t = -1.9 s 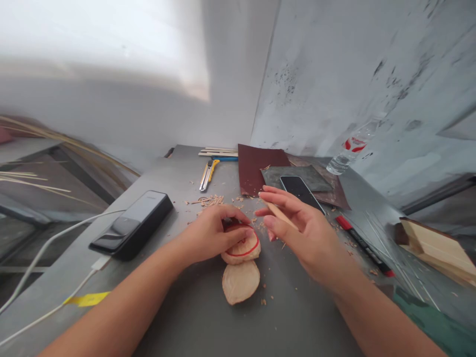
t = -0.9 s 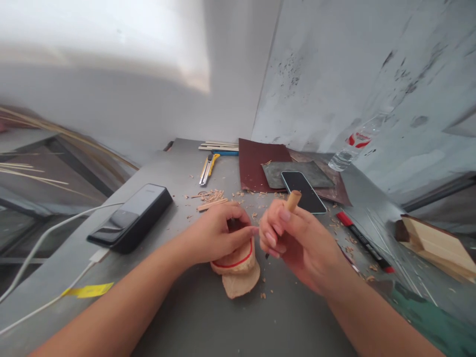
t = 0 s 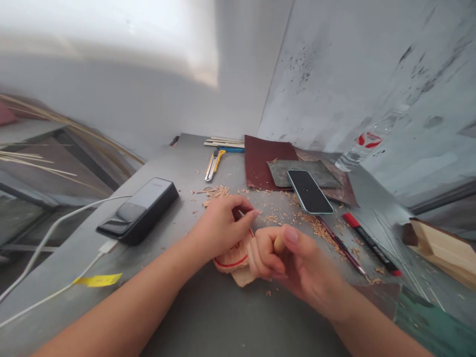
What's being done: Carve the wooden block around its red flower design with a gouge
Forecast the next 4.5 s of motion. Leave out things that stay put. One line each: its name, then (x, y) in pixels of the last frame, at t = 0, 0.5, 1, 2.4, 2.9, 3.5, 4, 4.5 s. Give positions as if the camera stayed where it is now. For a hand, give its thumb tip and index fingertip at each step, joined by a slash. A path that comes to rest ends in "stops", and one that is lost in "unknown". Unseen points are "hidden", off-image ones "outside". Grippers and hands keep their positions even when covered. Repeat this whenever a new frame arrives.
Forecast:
wooden-handled gouge: (274, 243) (279, 246) (296, 236) (264, 237) (272, 241) (276, 241) (274, 235) (291, 245)
left hand: (258, 212)/(253, 219) (262, 224)/(260, 226) (262, 227)/(261, 226) (252, 228)/(254, 232) (258, 226)/(261, 226) (255, 227)/(260, 228) (255, 225)/(254, 232) (241, 184)/(244, 206)
right hand: (279, 225)/(283, 271) (298, 209)/(306, 248) (329, 208)/(323, 254) (273, 210)/(286, 264) (284, 215)/(301, 267) (290, 217)/(309, 269) (287, 210)/(303, 256) (308, 209)/(309, 258)

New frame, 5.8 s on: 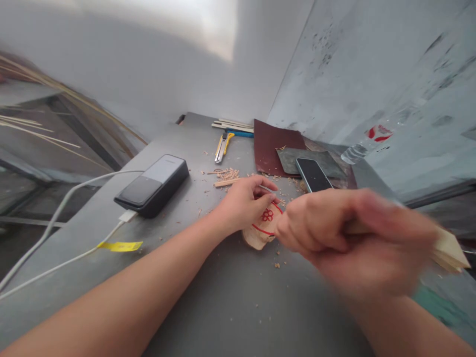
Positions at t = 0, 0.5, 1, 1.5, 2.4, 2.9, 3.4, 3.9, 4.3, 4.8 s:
wooden-handled gouge: (331, 224) (308, 226) (315, 233) (329, 229) (308, 231) (303, 228) (334, 232) (345, 238) (330, 240) (292, 229)
left hand: (274, 204)/(277, 195) (274, 202)/(278, 197) (275, 198)/(277, 197) (275, 208)/(278, 205) (274, 206)/(277, 209) stops
right hand: (306, 190)/(331, 237) (310, 202)/(329, 241) (323, 203)/(337, 246) (334, 191)/(347, 246) (313, 202)/(328, 249) (313, 200)/(325, 246) (332, 190)/(341, 242) (310, 202)/(332, 250) (313, 205)/(327, 254) (292, 208)/(309, 248)

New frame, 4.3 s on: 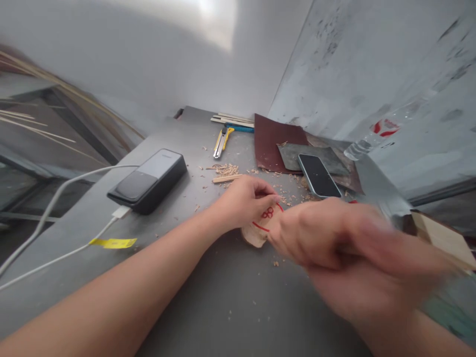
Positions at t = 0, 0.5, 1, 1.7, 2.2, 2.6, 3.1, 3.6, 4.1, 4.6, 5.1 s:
wooden block with red flower design: (266, 218) (259, 220) (265, 219) (260, 219) (262, 220) (256, 220) (260, 221) (261, 219) (251, 225) (263, 219) (264, 219)
wooden-handled gouge: (335, 242) (292, 228) (323, 238) (293, 236) (325, 231) (289, 234) (305, 235) (309, 235) (288, 244) (316, 218) (329, 237)
right hand: (317, 203)/(330, 256) (293, 206)/(311, 248) (322, 204)/(336, 256) (293, 214)/(313, 260) (331, 192)/(341, 246) (291, 211)/(307, 256) (311, 203)/(319, 249) (307, 207)/(312, 252) (290, 219)/(293, 261) (335, 184)/(328, 230) (338, 209)/(335, 255)

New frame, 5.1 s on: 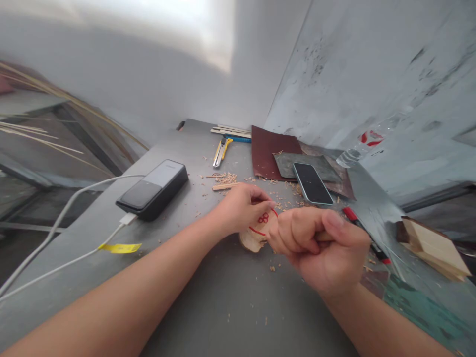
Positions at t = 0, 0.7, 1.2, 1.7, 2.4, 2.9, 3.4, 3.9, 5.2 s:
wooden block with red flower design: (261, 223) (259, 223) hidden hidden (254, 226) (255, 227) (251, 227) (262, 223) hidden
wooden-handled gouge: (312, 234) (298, 230) (293, 220) (285, 231) (279, 235) (285, 226) (269, 242) (319, 236) (290, 213)
right hand: (317, 210)/(320, 251) (302, 203)/(310, 250) (301, 205)/(301, 246) (287, 211)/(303, 240) (282, 214)/(295, 251) (289, 200)/(294, 247) (265, 224)/(279, 261) (318, 205)/(325, 250) (289, 186)/(297, 230)

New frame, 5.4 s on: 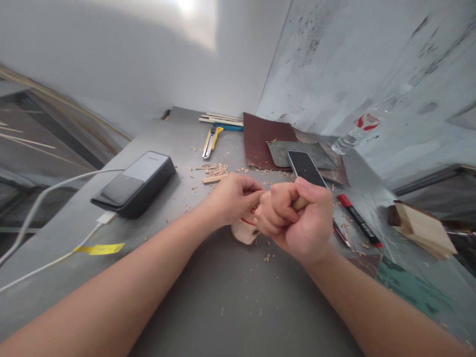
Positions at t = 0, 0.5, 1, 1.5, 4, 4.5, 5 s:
wooden-handled gouge: (295, 204) (302, 213) (292, 201) (302, 213) (277, 211) (275, 213) (274, 214)
left hand: (261, 200)/(262, 205) (261, 199)/(265, 200) (264, 195)/(264, 202) (264, 196)/(264, 201) (261, 199)/(258, 206) (262, 198)/(261, 202) (260, 200)/(253, 209)
right hand: (304, 169)/(303, 217) (300, 181)/(311, 230) (294, 175)/(301, 218) (304, 190)/(313, 232) (287, 182)/(283, 228) (268, 191)/(282, 232) (275, 181)/(275, 228)

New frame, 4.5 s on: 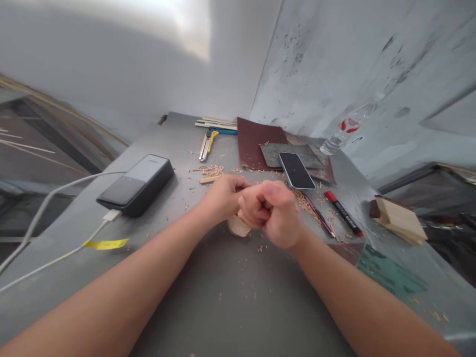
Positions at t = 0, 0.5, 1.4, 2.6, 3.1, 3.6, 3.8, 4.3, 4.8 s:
wooden block with red flower design: (237, 216) (239, 214) (250, 208) (247, 206) (243, 203) (242, 197) (243, 197) (243, 199) (247, 209)
wooden-handled gouge: (262, 202) (262, 204) (288, 194) (279, 202) (269, 199) (272, 193) (272, 194) stops
left hand: (255, 195)/(254, 199) (253, 197)/(246, 205) (258, 188)/(255, 196) (257, 185)/(253, 194) (253, 177)/(251, 186) (247, 170)/(246, 181) (248, 170)/(246, 182) (249, 176)/(247, 185) (256, 186)/(253, 191)
right hand: (255, 183)/(269, 219) (262, 176)/(264, 217) (296, 161)/(296, 204) (284, 169)/(273, 204) (277, 177)/(266, 212) (278, 180)/(268, 210) (279, 182)/(273, 210) (274, 181)/(273, 207) (260, 190)/(269, 209)

